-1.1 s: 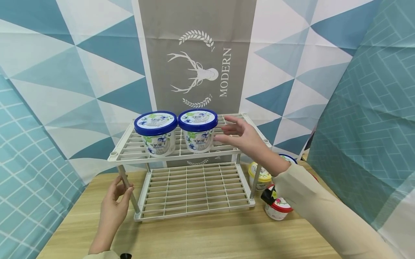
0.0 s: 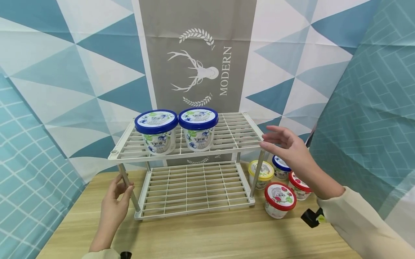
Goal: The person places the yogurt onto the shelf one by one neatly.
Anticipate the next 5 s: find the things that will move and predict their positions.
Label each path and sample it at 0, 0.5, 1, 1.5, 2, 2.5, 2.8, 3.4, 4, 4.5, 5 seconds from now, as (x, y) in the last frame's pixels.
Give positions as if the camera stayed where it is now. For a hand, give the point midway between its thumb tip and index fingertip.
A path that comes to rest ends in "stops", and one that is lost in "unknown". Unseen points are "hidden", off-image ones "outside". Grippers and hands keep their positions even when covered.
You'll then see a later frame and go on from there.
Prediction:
right hand: (262, 135) (274, 156) (273, 173) (279, 183) (286, 190) (287, 196) (287, 199) (282, 202) stops

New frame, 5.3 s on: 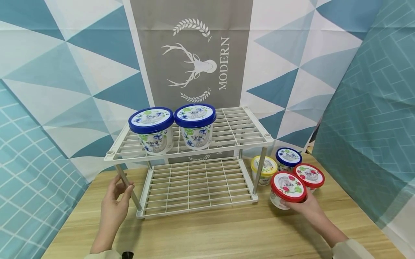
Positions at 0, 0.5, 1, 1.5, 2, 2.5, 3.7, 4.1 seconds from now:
red-lidded strawberry yogurt tub: (287, 191) (288, 187) (291, 181) (290, 177) (289, 176) (289, 175) (287, 169) (285, 167)
right hand: (288, 193) (289, 190) (291, 184) (290, 180) (289, 179) (288, 177) (287, 172) (286, 170)

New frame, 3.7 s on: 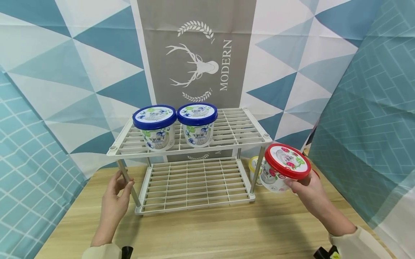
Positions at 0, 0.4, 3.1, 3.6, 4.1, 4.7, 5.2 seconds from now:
red-lidded strawberry yogurt tub: (284, 168) (283, 166) hidden (268, 140) (262, 134) (255, 126) (251, 124)

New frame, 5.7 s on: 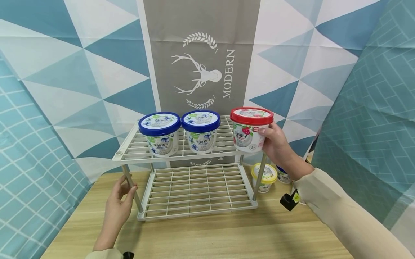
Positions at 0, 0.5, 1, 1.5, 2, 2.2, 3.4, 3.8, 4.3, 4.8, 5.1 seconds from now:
red-lidded strawberry yogurt tub: (250, 129) (246, 130) (244, 130) (245, 130) (244, 129) (244, 130) (245, 130) (244, 130) (241, 130) stops
right hand: (254, 123) (249, 122) (247, 124) (247, 126) (242, 129) (241, 128) (240, 126) (240, 127) stops

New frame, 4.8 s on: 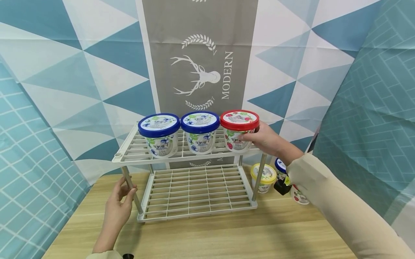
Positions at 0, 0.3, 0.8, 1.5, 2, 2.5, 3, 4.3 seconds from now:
right hand: (236, 128) (236, 128) (237, 128) (236, 134) (238, 132) (253, 129) (274, 132) (316, 178)

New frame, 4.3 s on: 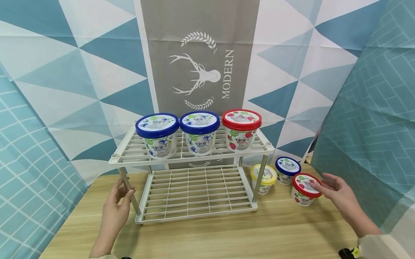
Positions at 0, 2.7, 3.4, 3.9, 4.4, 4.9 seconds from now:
right hand: (318, 179) (309, 192) stops

